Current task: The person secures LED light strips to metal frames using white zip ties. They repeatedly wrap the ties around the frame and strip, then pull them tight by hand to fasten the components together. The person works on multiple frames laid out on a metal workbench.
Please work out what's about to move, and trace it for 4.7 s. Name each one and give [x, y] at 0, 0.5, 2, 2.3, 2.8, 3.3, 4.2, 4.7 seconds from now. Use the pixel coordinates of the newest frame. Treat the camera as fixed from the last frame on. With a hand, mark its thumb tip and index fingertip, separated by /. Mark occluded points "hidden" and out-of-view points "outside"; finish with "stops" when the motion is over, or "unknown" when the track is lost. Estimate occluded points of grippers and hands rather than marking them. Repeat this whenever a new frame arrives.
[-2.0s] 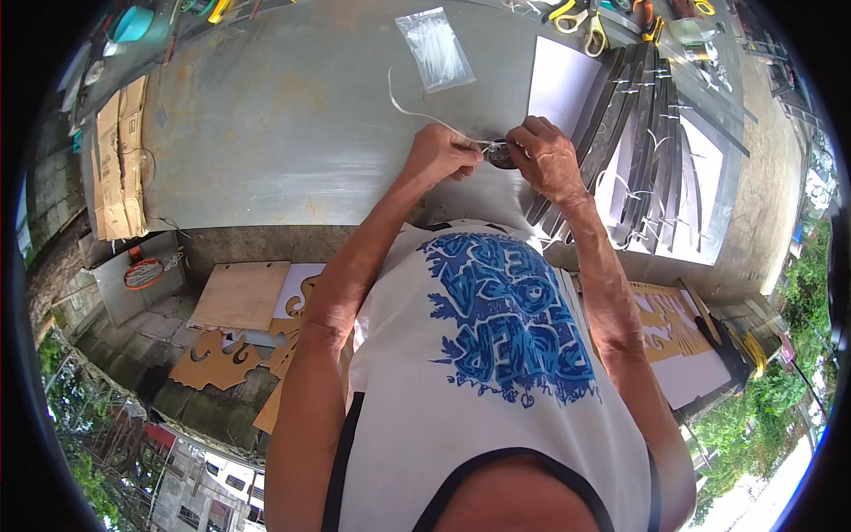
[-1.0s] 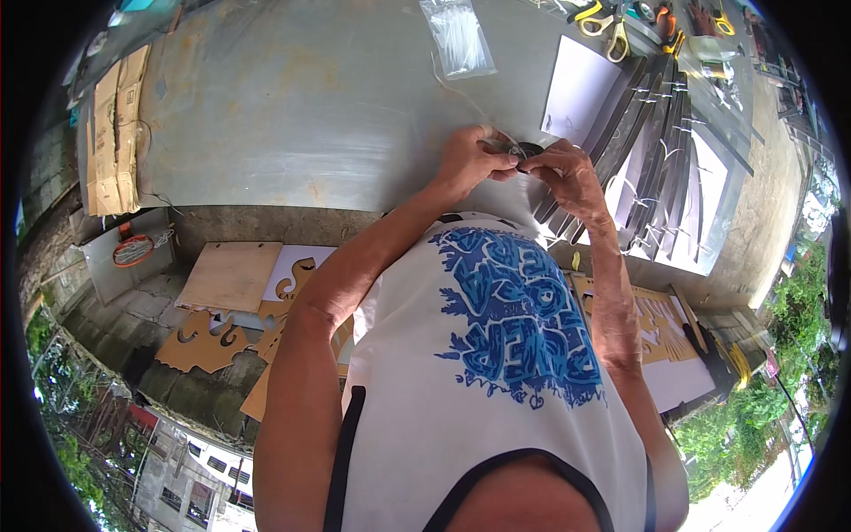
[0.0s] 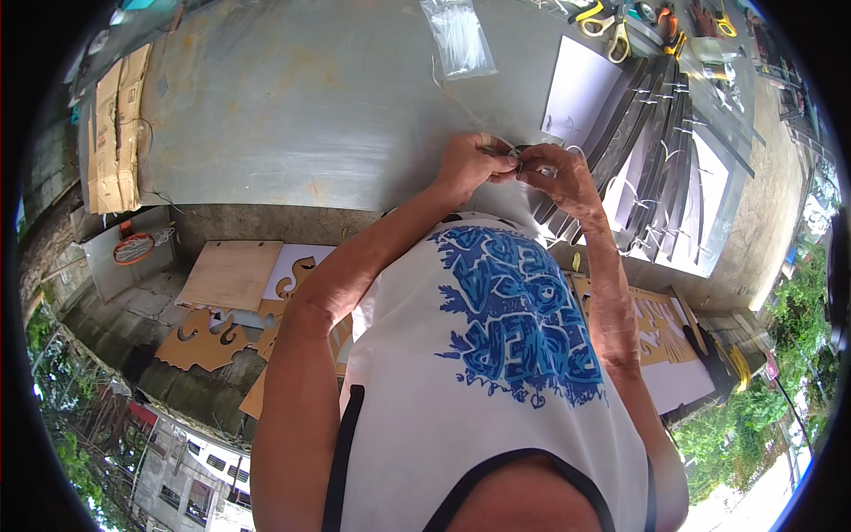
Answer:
small dark oval metal frame with white lead wire: [525, 158] [524, 159] [527, 165] [530, 164] [523, 169] [518, 172] [512, 178] [509, 180]
left hand: [515, 159]/[512, 155] [515, 162]/[511, 156] [515, 173]/[512, 158] [515, 176]/[510, 158] [483, 183]/[480, 164] [480, 172]/[483, 160] [484, 184]/[494, 173] [477, 189]/[492, 178]
right hand: [525, 177]/[524, 159] [527, 176]/[524, 158] [538, 179]/[538, 157] [534, 198]/[534, 176] [523, 198]/[522, 182] [511, 204]/[514, 190] [500, 210]/[508, 196] [502, 213]/[508, 204]

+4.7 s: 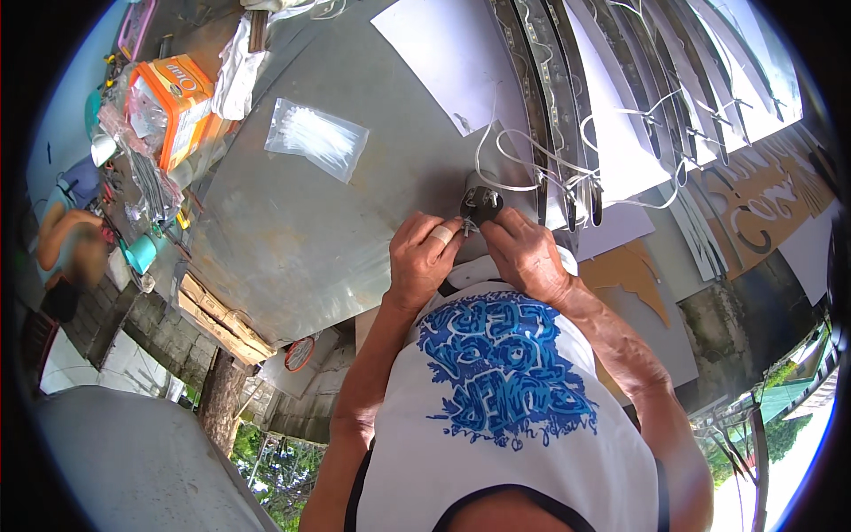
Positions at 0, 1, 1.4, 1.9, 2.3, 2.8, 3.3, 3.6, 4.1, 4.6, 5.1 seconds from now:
small dark oval metal frame with white lead wire: [481, 203] [490, 197] [489, 199] [488, 200] [487, 196] [478, 191] [476, 184] [482, 191] [472, 185] [472, 189] [473, 202]
left hand: [459, 235]/[459, 222] [465, 229]/[468, 222] [461, 231]/[466, 226] [462, 231]/[467, 224] [465, 226]/[466, 221] [469, 225]/[468, 228] [452, 218]/[452, 213] [459, 220]/[456, 215] stops
right hand: [497, 242]/[492, 233] [513, 238]/[495, 219] [507, 240]/[495, 220] [507, 236]/[493, 216] [512, 227]/[502, 208] [503, 221]/[491, 203] [504, 217]/[497, 202] [506, 232]/[493, 213] [502, 223]/[490, 208] [499, 220]/[483, 200] [497, 228]/[483, 209]

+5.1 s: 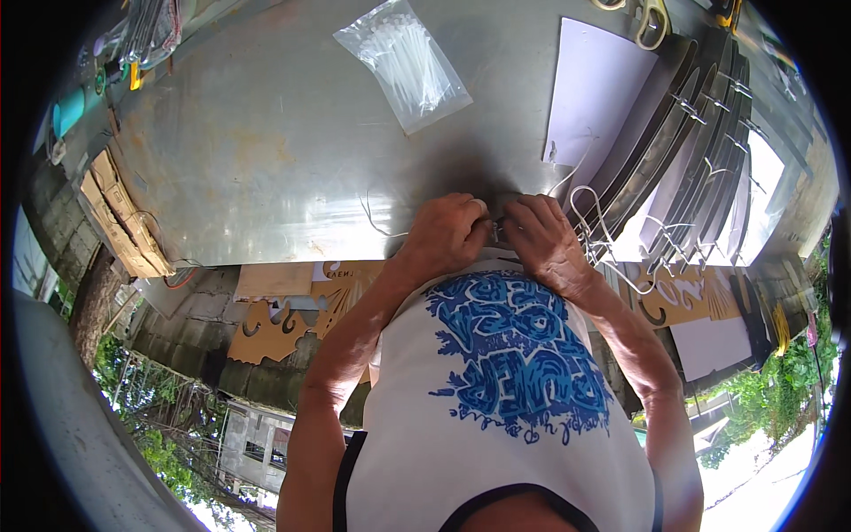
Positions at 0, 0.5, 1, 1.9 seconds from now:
left hand: [487, 226]/[482, 219] [487, 235]/[474, 228] [500, 237]/[483, 227] [481, 238]/[489, 224]
right hand: [517, 244]/[514, 223] [514, 243]/[511, 227] [505, 238]/[505, 228] [497, 234]/[497, 223]

